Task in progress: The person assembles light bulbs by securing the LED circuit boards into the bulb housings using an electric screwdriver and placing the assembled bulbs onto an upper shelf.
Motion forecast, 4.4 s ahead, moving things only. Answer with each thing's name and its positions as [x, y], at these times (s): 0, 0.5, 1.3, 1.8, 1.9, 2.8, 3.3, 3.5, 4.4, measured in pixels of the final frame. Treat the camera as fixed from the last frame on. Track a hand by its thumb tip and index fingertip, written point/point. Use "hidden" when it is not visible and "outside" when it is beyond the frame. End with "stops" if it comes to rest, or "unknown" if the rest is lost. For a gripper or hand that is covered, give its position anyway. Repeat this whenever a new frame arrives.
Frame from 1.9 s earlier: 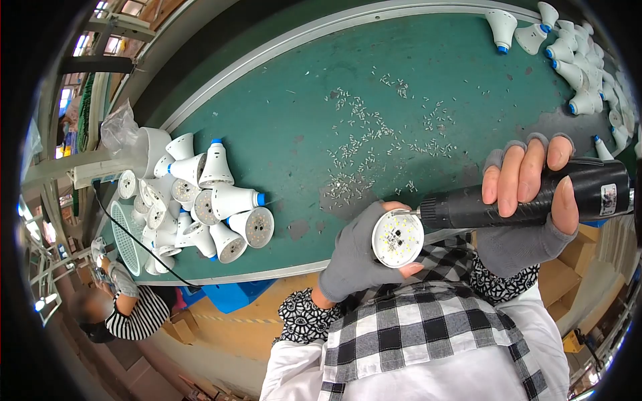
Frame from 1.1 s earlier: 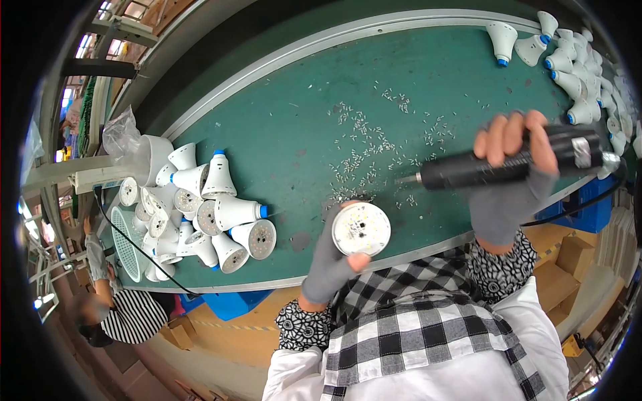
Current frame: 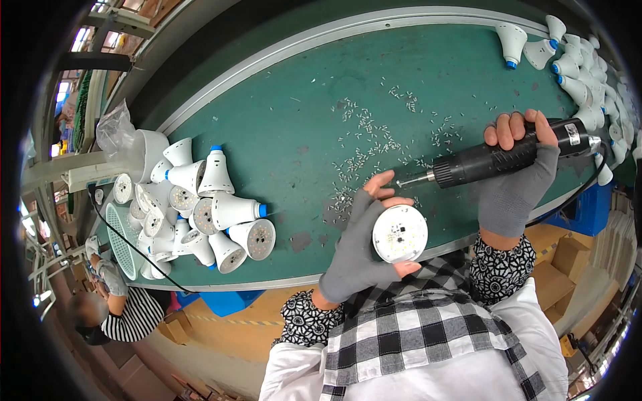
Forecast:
black electric screwdriver: [512, 154] [515, 161] [513, 168] [525, 171] [530, 174] [541, 235] [534, 232] [535, 229] [526, 184]
white LED bulb with blue base: [399, 234] [407, 238] [408, 241] [409, 244] [408, 245] [399, 250] [403, 253] [403, 258] [453, 124]
left hand: [417, 269]/[409, 205] [430, 273]/[415, 207] [428, 265]/[418, 206] [428, 270]/[421, 213] [427, 271]/[422, 214] [418, 286]/[409, 223] [422, 290]/[411, 226] [423, 294]/[407, 227] [503, 160]/[460, 89]
right hand: [543, 124]/[530, 120] [544, 127]/[532, 123] [544, 135]/[532, 126] [557, 144]/[546, 130] [562, 160]/[549, 137] [587, 225]/[576, 198] [569, 223]/[559, 192] [561, 224]/[551, 199] [532, 161]/[523, 158]

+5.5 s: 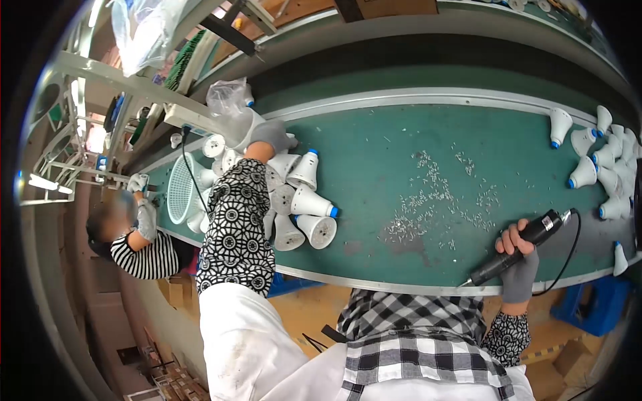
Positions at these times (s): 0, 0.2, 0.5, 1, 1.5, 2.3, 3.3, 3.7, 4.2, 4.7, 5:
black electric screwdriver: [516, 250] [517, 249] [527, 253] [521, 213] [522, 216] [527, 229] [534, 238] [539, 236] [538, 238] [540, 239] [537, 244]
white LED bulb with blue base: hidden [329, 124] [361, 150] [358, 177] [419, 259] [429, 277] [433, 279] [435, 279] stops
left hand: [296, 142]/[281, 135] [336, 135]/[331, 112] [380, 156]/[369, 126] [367, 179]/[371, 161] [425, 282]/[432, 241] [433, 303]/[447, 254] [435, 311]/[452, 262] [440, 307]/[453, 259] [442, 305]/[456, 259] [441, 309]/[456, 262] [440, 309]/[456, 264]
right hand: [520, 240]/[524, 225] [524, 237]/[524, 227] [539, 236]/[538, 231] [534, 195]/[533, 199] [539, 192]/[537, 194] [545, 204]/[542, 202] [557, 231]/[557, 219] [563, 231]/[565, 215] [562, 231]/[563, 215] [558, 237]/[562, 223] [547, 255]/[557, 232]

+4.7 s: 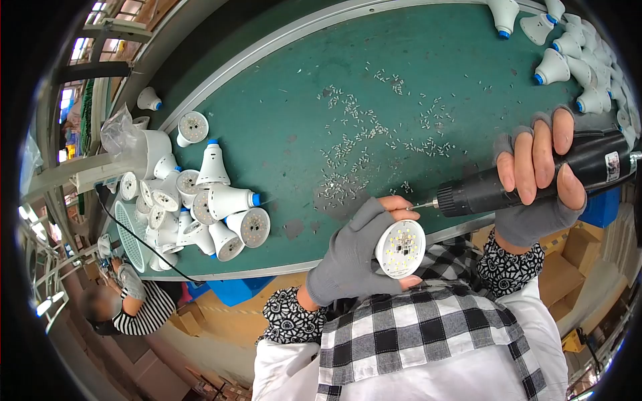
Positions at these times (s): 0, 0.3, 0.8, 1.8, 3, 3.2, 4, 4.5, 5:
black electric screwdriver: [534, 177] [534, 190] [539, 211] [524, 237] [462, 139] [473, 141] [497, 156] [516, 170] [512, 242]
white LED bulb with blue base: [400, 249] [400, 249] [392, 246] [396, 244] [349, 237] [363, 231] [386, 230] [370, 229] [375, 245]
left hand: [415, 282]/[416, 218] [414, 281]/[417, 221] [414, 277]/[400, 215] [421, 269]/[399, 215] [370, 263]/[352, 209] [387, 255]/[365, 203] [405, 252]/[392, 199] [391, 262]/[372, 203] [384, 281]/[389, 218]
right hand: [564, 175]/[563, 146] [553, 210]/[562, 165] [584, 208]/[584, 176] [535, 240]/[554, 210] [453, 116]/[456, 105] [475, 112]/[476, 107] [513, 127]/[512, 123] [556, 143]/[550, 138] [548, 264]/[562, 216]

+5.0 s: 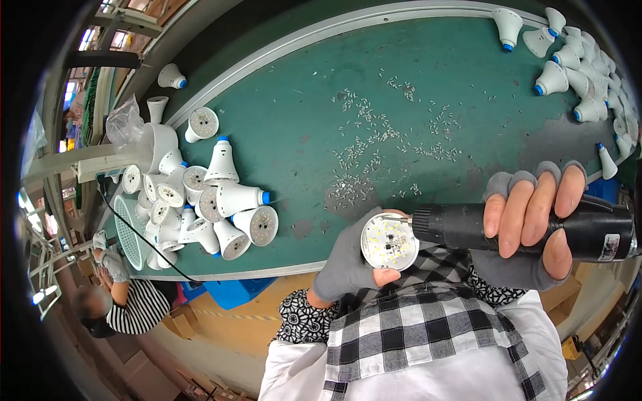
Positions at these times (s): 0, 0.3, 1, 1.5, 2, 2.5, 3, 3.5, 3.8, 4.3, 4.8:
black electric screwdriver: [524, 228] [521, 228] [520, 208] [510, 161] [489, 145] [505, 158] [520, 175] [520, 175] [521, 175] [529, 186] [523, 219]
white LED bulb with blue base: [389, 242] [391, 242] [398, 249] [369, 239] [350, 229] [397, 234] [403, 242] [404, 244] [404, 247] [390, 240] [395, 241]
left hand: [400, 275]/[402, 217] [401, 279]/[403, 217] [414, 288]/[403, 218] [369, 271]/[375, 212] [359, 256]/[354, 206] [412, 262]/[402, 207] [418, 273]/[412, 214] [419, 275]/[414, 216] [416, 280]/[417, 220] [406, 273]/[395, 212] [409, 274]/[407, 216]
right hand: [556, 242]/[564, 203] [549, 240]/[559, 202] [545, 206]/[551, 175] [529, 132]/[529, 129] [491, 117]/[491, 111] [518, 130]/[516, 122] [543, 151]/[541, 137] [540, 150]/[539, 137] [543, 170]/[538, 146] [566, 165]/[561, 144] [547, 209]/[551, 180]

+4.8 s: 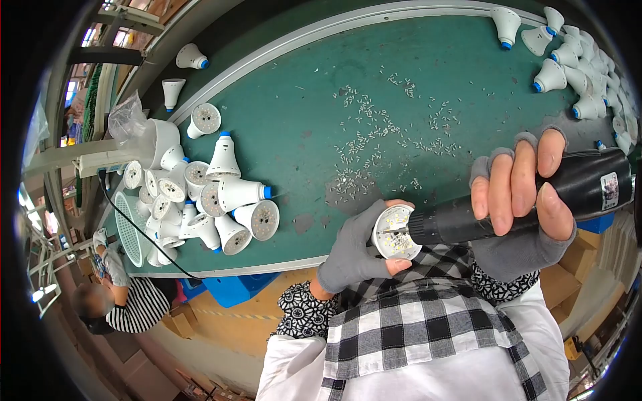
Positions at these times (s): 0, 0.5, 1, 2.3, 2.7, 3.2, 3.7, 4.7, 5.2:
black electric screwdriver: [522, 203] [523, 203] [530, 203] [529, 172] [523, 169] [511, 164] [488, 160] [521, 172] [527, 172]
white LED bulb with blue base: [396, 233] [396, 235] [400, 231] [542, 61] stops
white LED bulb with blue base: [191, 57] [191, 57] [191, 57] [191, 57] [209, 29] [297, 177] [364, 234] [402, 243] [403, 247]
left hand: [411, 265]/[408, 208] [413, 269]/[408, 211] [419, 263]/[405, 202] outside [230, 37]/[209, 32] [251, 155]/[292, 125] [382, 260]/[366, 213] [417, 269]/[413, 212] [416, 277]/[415, 217]
right hand: [545, 191]/[548, 165] [520, 209]/[531, 164] [502, 201]/[520, 167] [531, 157]/[527, 151] [534, 155]/[527, 151] [526, 143]/[525, 137] [490, 137]/[495, 129] [541, 145]/[540, 138] [545, 161]/[543, 138]

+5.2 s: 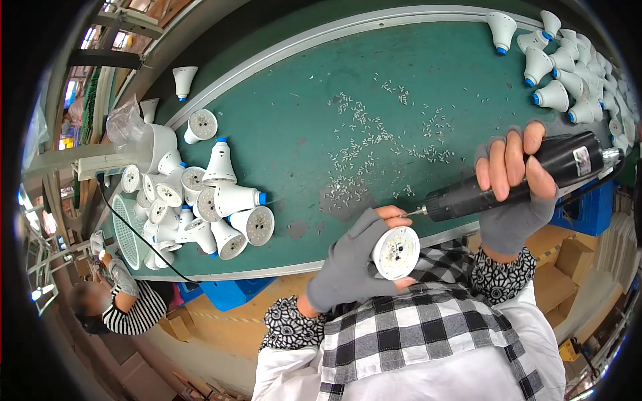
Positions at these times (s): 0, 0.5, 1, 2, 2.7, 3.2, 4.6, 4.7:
black electric screwdriver: [517, 180] [525, 188] [526, 213] [517, 182] [490, 157] [514, 178] [530, 175] [532, 177]
white LED bulb with blue base: [396, 253] [386, 237] [391, 236] [382, 233] [377, 237] [399, 245] [397, 247] [399, 251]
left hand: [408, 283]/[407, 224] [409, 267]/[393, 212] [416, 261]/[394, 206] [406, 252]/[380, 204] [400, 263]/[382, 211] [415, 274]/[411, 212] [411, 274]/[412, 218] [413, 277]/[413, 220]
right hand: [535, 169]/[533, 146] [562, 173]/[560, 153] [552, 205]/[556, 186] [533, 162]/[539, 149] [484, 135]/[485, 124] [534, 157]/[535, 143] [560, 157]/[556, 135] [562, 158]/[559, 139]

